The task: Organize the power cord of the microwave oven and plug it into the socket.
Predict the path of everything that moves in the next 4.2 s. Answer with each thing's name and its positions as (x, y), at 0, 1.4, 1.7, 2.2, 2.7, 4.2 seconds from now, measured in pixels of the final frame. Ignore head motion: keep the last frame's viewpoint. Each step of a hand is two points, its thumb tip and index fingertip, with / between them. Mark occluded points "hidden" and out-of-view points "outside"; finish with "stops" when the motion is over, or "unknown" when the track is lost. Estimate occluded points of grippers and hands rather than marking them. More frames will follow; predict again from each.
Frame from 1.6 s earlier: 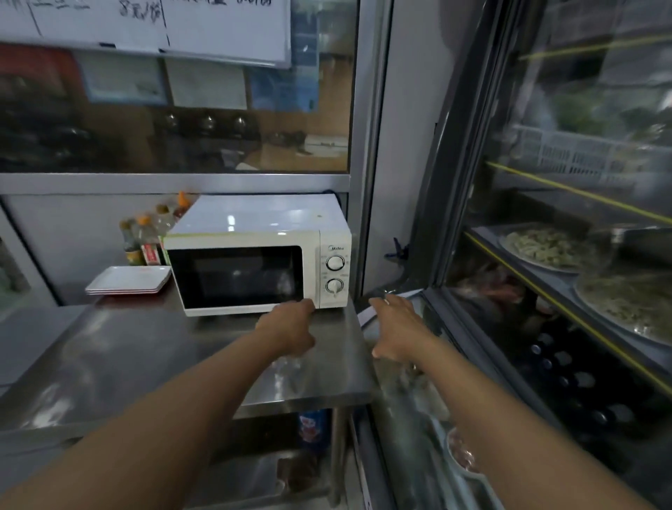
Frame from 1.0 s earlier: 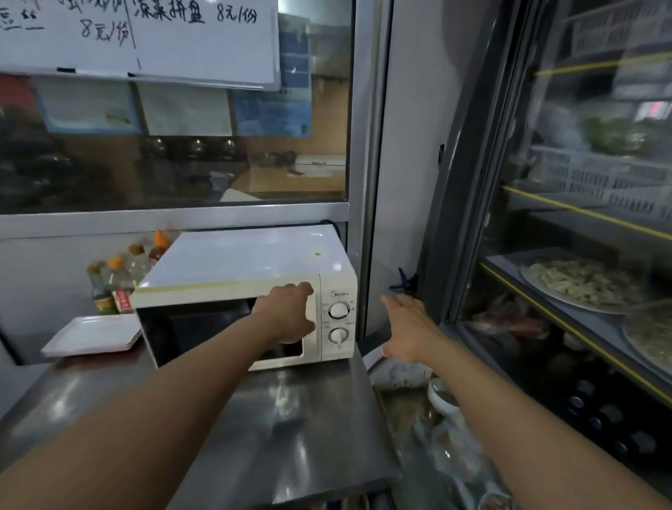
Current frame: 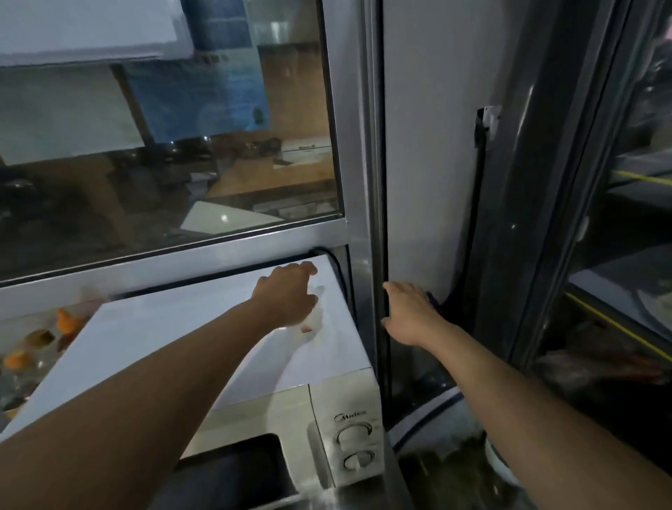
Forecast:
black microwave power cord: (335, 265) (349, 269) (367, 256) (371, 244) (400, 228) (457, 116)
left hand: (314, 292)/(314, 264) (329, 261)/(329, 244) (350, 255)/(353, 237) (355, 236)/(356, 238) (351, 213)/(354, 216) (392, 95)/(393, 105)
right hand: (383, 316)/(384, 281) (366, 295)/(365, 301) (380, 267)/(382, 271) (380, 261)/(380, 259) (419, 255)/(417, 263) (485, 176)/(481, 192)

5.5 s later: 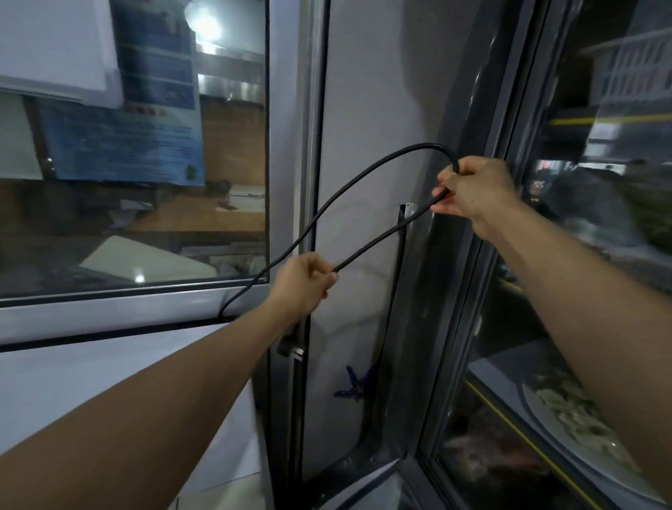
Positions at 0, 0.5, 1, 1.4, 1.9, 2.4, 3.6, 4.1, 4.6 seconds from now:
black microwave power cord: (420, 146) (410, 157) (358, 207) (360, 227) (307, 261) (287, 278) (261, 299) (257, 314) (257, 314)
left hand: (335, 274)/(330, 274) (311, 248)/(310, 244) (309, 244)/(311, 241) (284, 275)/(286, 273) (270, 277)/(271, 277) (267, 282)/(268, 282) (222, 305)/(226, 298) (227, 312)/(232, 308) (223, 307)/(228, 305)
right hand: (445, 174)/(438, 177) (442, 186)/(436, 186) (367, 210)/(378, 206) (387, 224)/(385, 231) (322, 253)/(317, 259) (281, 301)/(303, 279) (273, 325)/(269, 326) (259, 350)/(257, 352) (277, 343)/(276, 353)

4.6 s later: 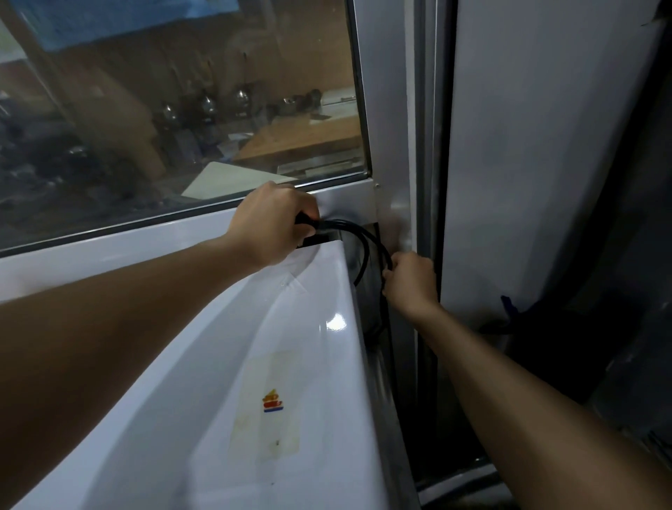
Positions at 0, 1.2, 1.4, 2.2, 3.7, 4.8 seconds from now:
left hand: (308, 223)/(315, 219) (283, 226)/(293, 224) (285, 225)/(296, 223) (275, 228)/(280, 222) (260, 240)/(273, 236) (253, 242)/(272, 229)
right hand: (394, 268)/(394, 284) (378, 284)/(366, 288) (378, 285)/(370, 291) (378, 255)/(388, 236) (375, 268)/(364, 243) (374, 276)/(375, 242)

